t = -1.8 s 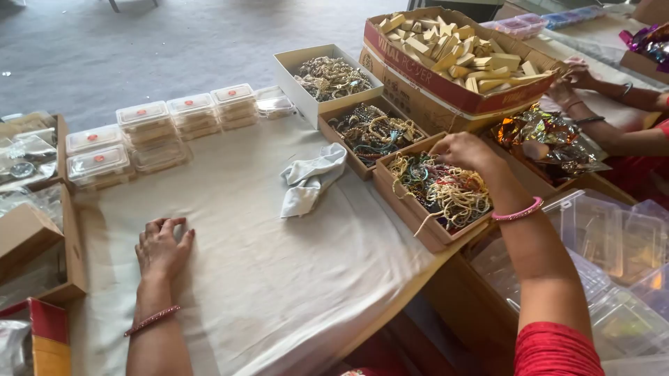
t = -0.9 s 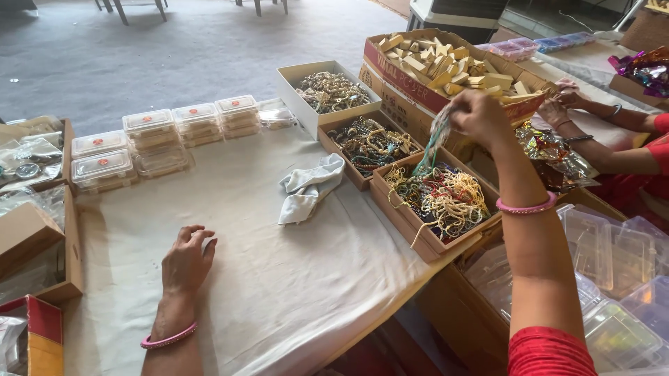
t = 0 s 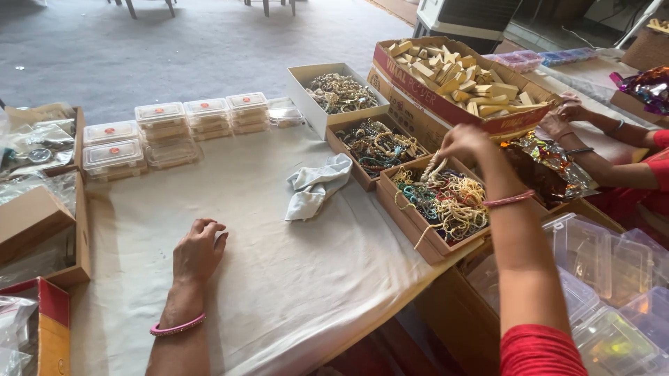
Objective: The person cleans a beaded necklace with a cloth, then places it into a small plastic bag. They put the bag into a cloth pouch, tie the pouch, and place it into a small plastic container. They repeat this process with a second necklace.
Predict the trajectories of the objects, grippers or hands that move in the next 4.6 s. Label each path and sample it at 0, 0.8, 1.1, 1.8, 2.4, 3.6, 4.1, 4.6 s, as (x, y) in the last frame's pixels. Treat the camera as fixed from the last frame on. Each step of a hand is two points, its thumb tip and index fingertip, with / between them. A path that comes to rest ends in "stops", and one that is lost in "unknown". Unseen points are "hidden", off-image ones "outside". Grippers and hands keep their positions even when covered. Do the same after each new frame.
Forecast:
cream beaded necklace: (433, 167) (285, 155) (243, 234) (268, 218) (243, 210) (221, 216) (256, 198) (232, 205)
pale blue cleaning cloth: (318, 186) (318, 186) (309, 179) (200, 219) (306, 165) (235, 207) (187, 199) (296, 158)
left hand: (225, 234)/(221, 229) (218, 204)/(229, 196) (171, 227)/(146, 225) (163, 223)/(163, 223) (177, 221)/(166, 223) (153, 223)/(154, 225) (180, 218)/(182, 206) (163, 222)/(161, 226)
right hand: (437, 157)/(443, 152) (337, 53)/(341, 52) (315, 172)/(327, 147) (174, 261)/(160, 231) (306, 169)/(308, 170) (258, 214)/(251, 213) (224, 217)/(201, 203) (291, 173)/(291, 170)

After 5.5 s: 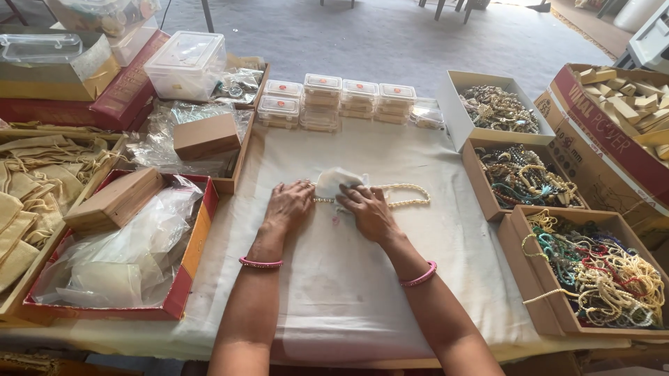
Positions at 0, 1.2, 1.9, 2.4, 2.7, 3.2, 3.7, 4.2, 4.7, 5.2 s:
cream beaded necklace: (392, 195) (364, 197) (355, 200) (353, 195) (361, 198) (361, 202) (342, 201) (339, 202) (341, 210) (349, 216)
pale blue cleaning cloth: (339, 184) (400, 160) (394, 158) (425, 180) (448, 190) stops
left hand: (312, 200)/(316, 191) (299, 199)/(297, 198) (305, 198)/(306, 191) (291, 199)/(287, 193) (327, 194)/(329, 203) (339, 194)/(345, 213) (329, 182)/(353, 203) (336, 190)/(349, 196) (342, 204)/(349, 203) (351, 206)/(348, 207)
right hand: (363, 202)/(345, 191) (403, 182)/(394, 177) (406, 193)/(398, 179) (422, 189)/(424, 189) (365, 196)/(370, 174) (350, 202)/(349, 203) (354, 196)/(352, 200) (353, 198)/(347, 206) (354, 199)/(350, 209) (356, 202)/(355, 205)

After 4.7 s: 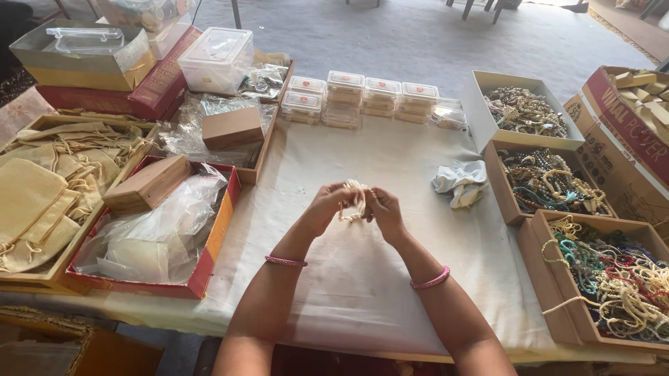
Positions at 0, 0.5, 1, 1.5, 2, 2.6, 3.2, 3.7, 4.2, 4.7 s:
cream beaded necklace: (354, 201) (361, 207) (351, 185) (352, 191) (351, 194) (354, 200) (353, 201) (361, 195) (359, 198) (357, 200)
left hand: (355, 194)/(362, 194) (363, 197)/(362, 198) (353, 203)/(350, 181) (351, 192)/(361, 183) (352, 206)/(350, 192) (356, 208)/(358, 194) (353, 204)/(348, 189) (358, 201)/(354, 185) (364, 211)/(350, 164) (153, 190)/(153, 176)
right hand: (367, 190)/(363, 201) (368, 194)/(368, 196) (354, 208)/(356, 203) (360, 200)/(366, 190) (358, 199)/(362, 191) (355, 211)/(351, 189) (358, 202)/(354, 190) (380, 187)/(354, 188) (362, 192)/(354, 192) (362, 194)/(354, 192)

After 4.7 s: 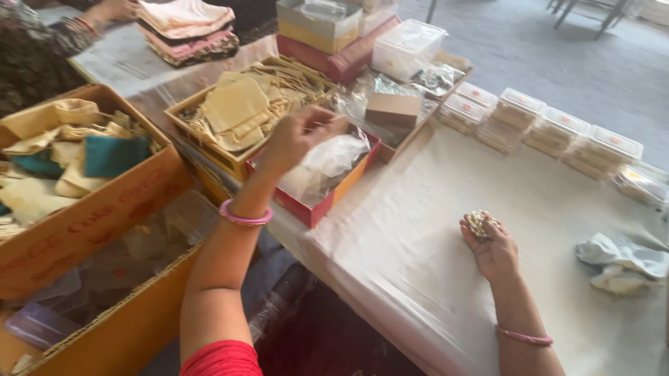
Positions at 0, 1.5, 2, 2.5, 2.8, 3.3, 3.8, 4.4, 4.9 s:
small clear plastic bag: hidden hidden hidden (352, 129) (387, 167) (446, 207) (465, 205) (457, 161) (330, 204)
left hand: (328, 127)/(332, 117) (318, 169)/(314, 157) (355, 152)/(355, 155) (334, 123)/(338, 127) (376, 148)/(372, 148) (441, 193)/(449, 189) (461, 210)/(453, 204) (435, 176)/(452, 165) (330, 200)/(332, 194)

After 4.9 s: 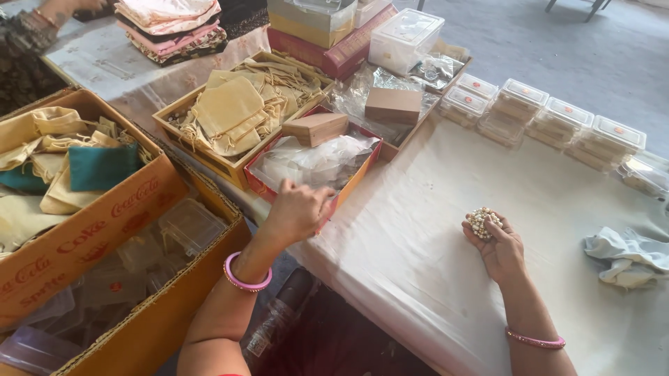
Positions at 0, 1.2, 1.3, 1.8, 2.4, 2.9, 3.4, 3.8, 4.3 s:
small clear plastic bag: (326, 204) (325, 160) (333, 179) (341, 178) (408, 196) (455, 186) (463, 196) (461, 199) (471, 198)
left hand: (326, 200)/(328, 193) (305, 154)/(306, 156) (321, 169)/(316, 166) (327, 170)/(322, 167) (403, 193)/(401, 187) (467, 195)/(463, 195) (469, 213)/(464, 210) (471, 213)/(463, 214) (468, 210)/(468, 203)
right hand: (490, 219)/(484, 211) (490, 216)/(483, 209) (490, 216)/(483, 209) (490, 216)/(483, 208) (489, 217)/(483, 209) (490, 220)/(490, 210) (496, 222)/(498, 212) (486, 222)/(485, 211) (475, 228)/(482, 210)

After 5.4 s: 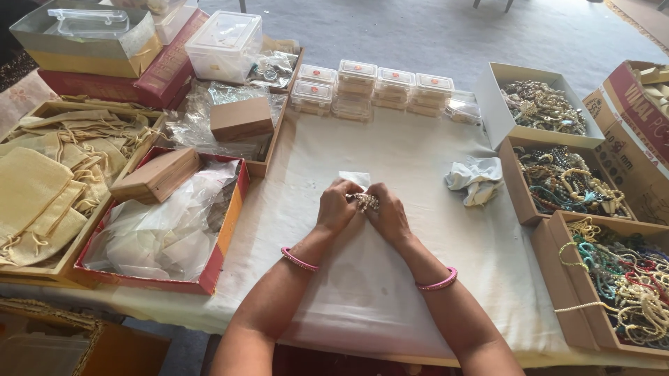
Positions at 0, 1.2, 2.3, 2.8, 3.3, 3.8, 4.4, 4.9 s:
cream beaded necklace: (365, 203) (366, 203) (379, 209) (366, 206) (369, 206) (369, 208) (368, 210) (371, 214)
small clear plastic bag: (354, 182) (367, 184) (347, 175) (343, 169) (223, 152) hidden hidden hidden
left hand: (358, 197)/(363, 191) (361, 200)/(358, 196) (360, 207)/(371, 178) (335, 178)/(336, 172) (233, 170)/(226, 161) (218, 247)/(211, 239) (218, 183)/(206, 177) (186, 127)/(195, 118)
right hand: (364, 205)/(367, 191) (365, 204)/(372, 196) (371, 211)/(368, 202) (364, 210)/(365, 199) (368, 208)/(366, 201) (369, 212)/(366, 204) (369, 214)/(366, 205) (370, 219)/(367, 209)

